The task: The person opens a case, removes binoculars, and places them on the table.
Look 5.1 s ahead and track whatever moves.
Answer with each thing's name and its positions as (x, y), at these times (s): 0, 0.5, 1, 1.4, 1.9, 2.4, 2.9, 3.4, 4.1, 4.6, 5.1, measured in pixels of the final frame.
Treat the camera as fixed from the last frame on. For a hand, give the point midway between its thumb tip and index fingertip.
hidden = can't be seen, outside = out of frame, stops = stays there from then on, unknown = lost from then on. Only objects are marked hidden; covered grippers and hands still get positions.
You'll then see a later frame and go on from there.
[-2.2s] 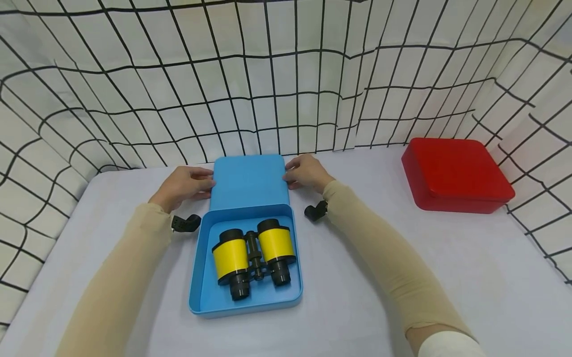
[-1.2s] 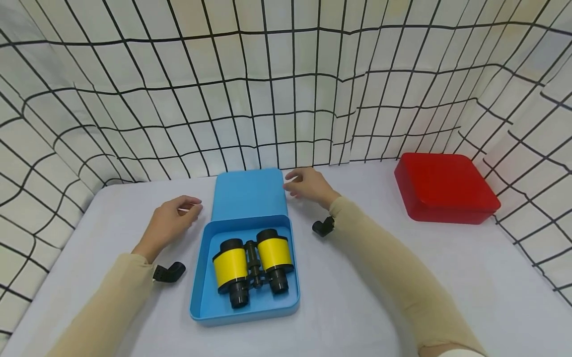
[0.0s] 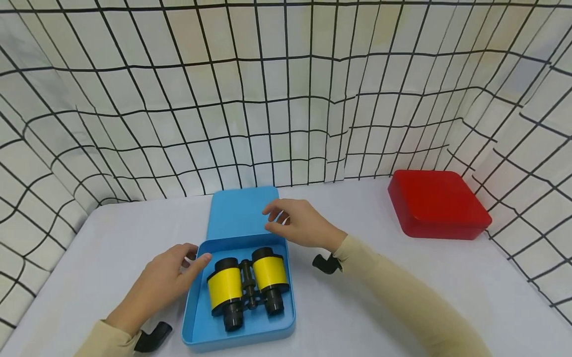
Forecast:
left hand: (196, 254) (195, 269) (192, 272) (191, 272) (188, 272) (186, 269) stops
right hand: (255, 222) (249, 240) (245, 256) (239, 270) (234, 280) (230, 288) (233, 283) (234, 283) (232, 285) stops

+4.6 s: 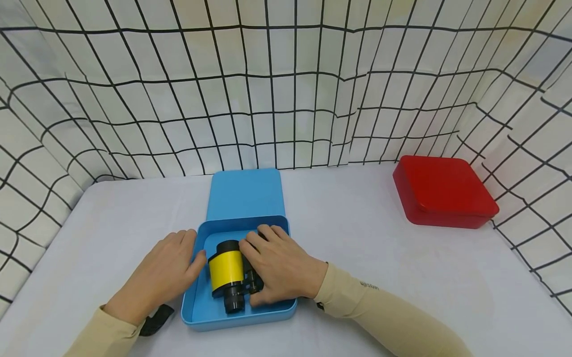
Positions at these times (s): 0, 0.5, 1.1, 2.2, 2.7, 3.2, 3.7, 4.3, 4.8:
yellow and black binoculars: (249, 271) (248, 271) (250, 268) (249, 269) (247, 270) (249, 266) (256, 254) (272, 247) (289, 241)
right hand: (234, 272) (234, 274) (236, 270) (234, 270) (234, 272) (236, 267) (242, 257) (258, 249) (272, 242)

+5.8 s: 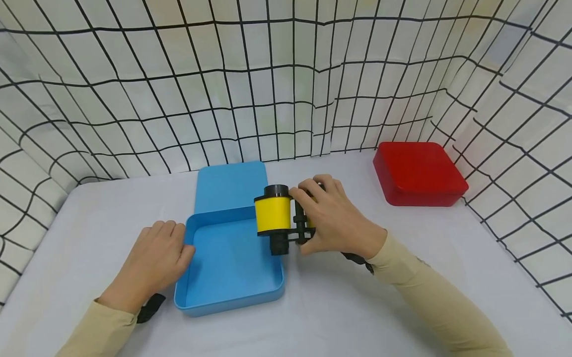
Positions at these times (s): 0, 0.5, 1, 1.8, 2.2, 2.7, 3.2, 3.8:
yellow and black binoculars: (299, 218) (310, 216) (318, 217) (320, 221) (319, 223) (318, 226) (316, 229) (315, 232)
right hand: (283, 221) (294, 220) (301, 221) (303, 224) (303, 226) (302, 227) (300, 231) (299, 233)

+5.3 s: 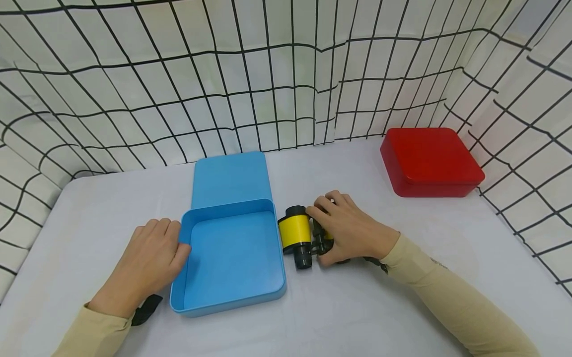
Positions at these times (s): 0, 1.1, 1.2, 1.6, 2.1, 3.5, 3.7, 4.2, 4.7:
left hand: (168, 245) (166, 245) (167, 245) (166, 245) (169, 229) (238, 160) (249, 158) (283, 153) (318, 152)

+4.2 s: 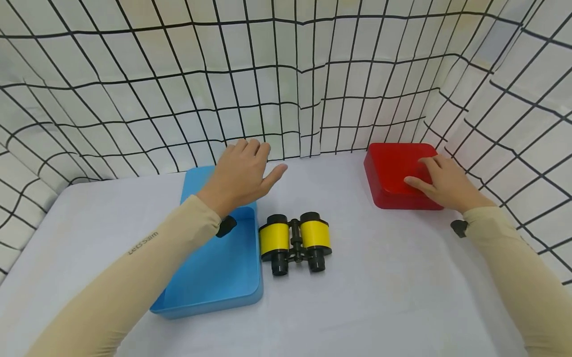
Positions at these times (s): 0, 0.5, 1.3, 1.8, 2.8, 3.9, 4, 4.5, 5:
red plastic box: (408, 176) (408, 176) (404, 179) (400, 186) (399, 190) (394, 201) (393, 203) (389, 211) (385, 219)
left hand: (264, 163) (297, 163) (339, 175) (358, 187) (361, 200) (356, 216) (355, 218) (350, 229) (344, 238)
right hand: (400, 173) (405, 170) (401, 176) (398, 183) (409, 178) (406, 190) (405, 191) (401, 200) (397, 209)

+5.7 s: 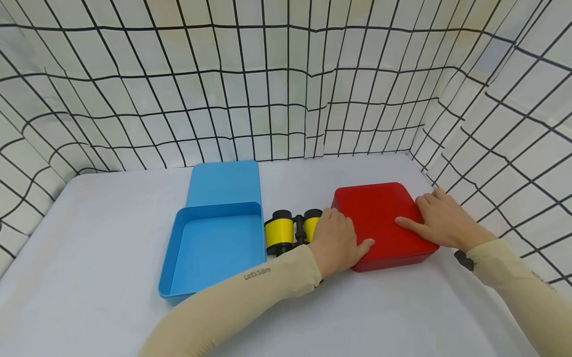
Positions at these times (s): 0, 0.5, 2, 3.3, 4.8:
left hand: (342, 242) (337, 245) (327, 216) (328, 223) (329, 223)

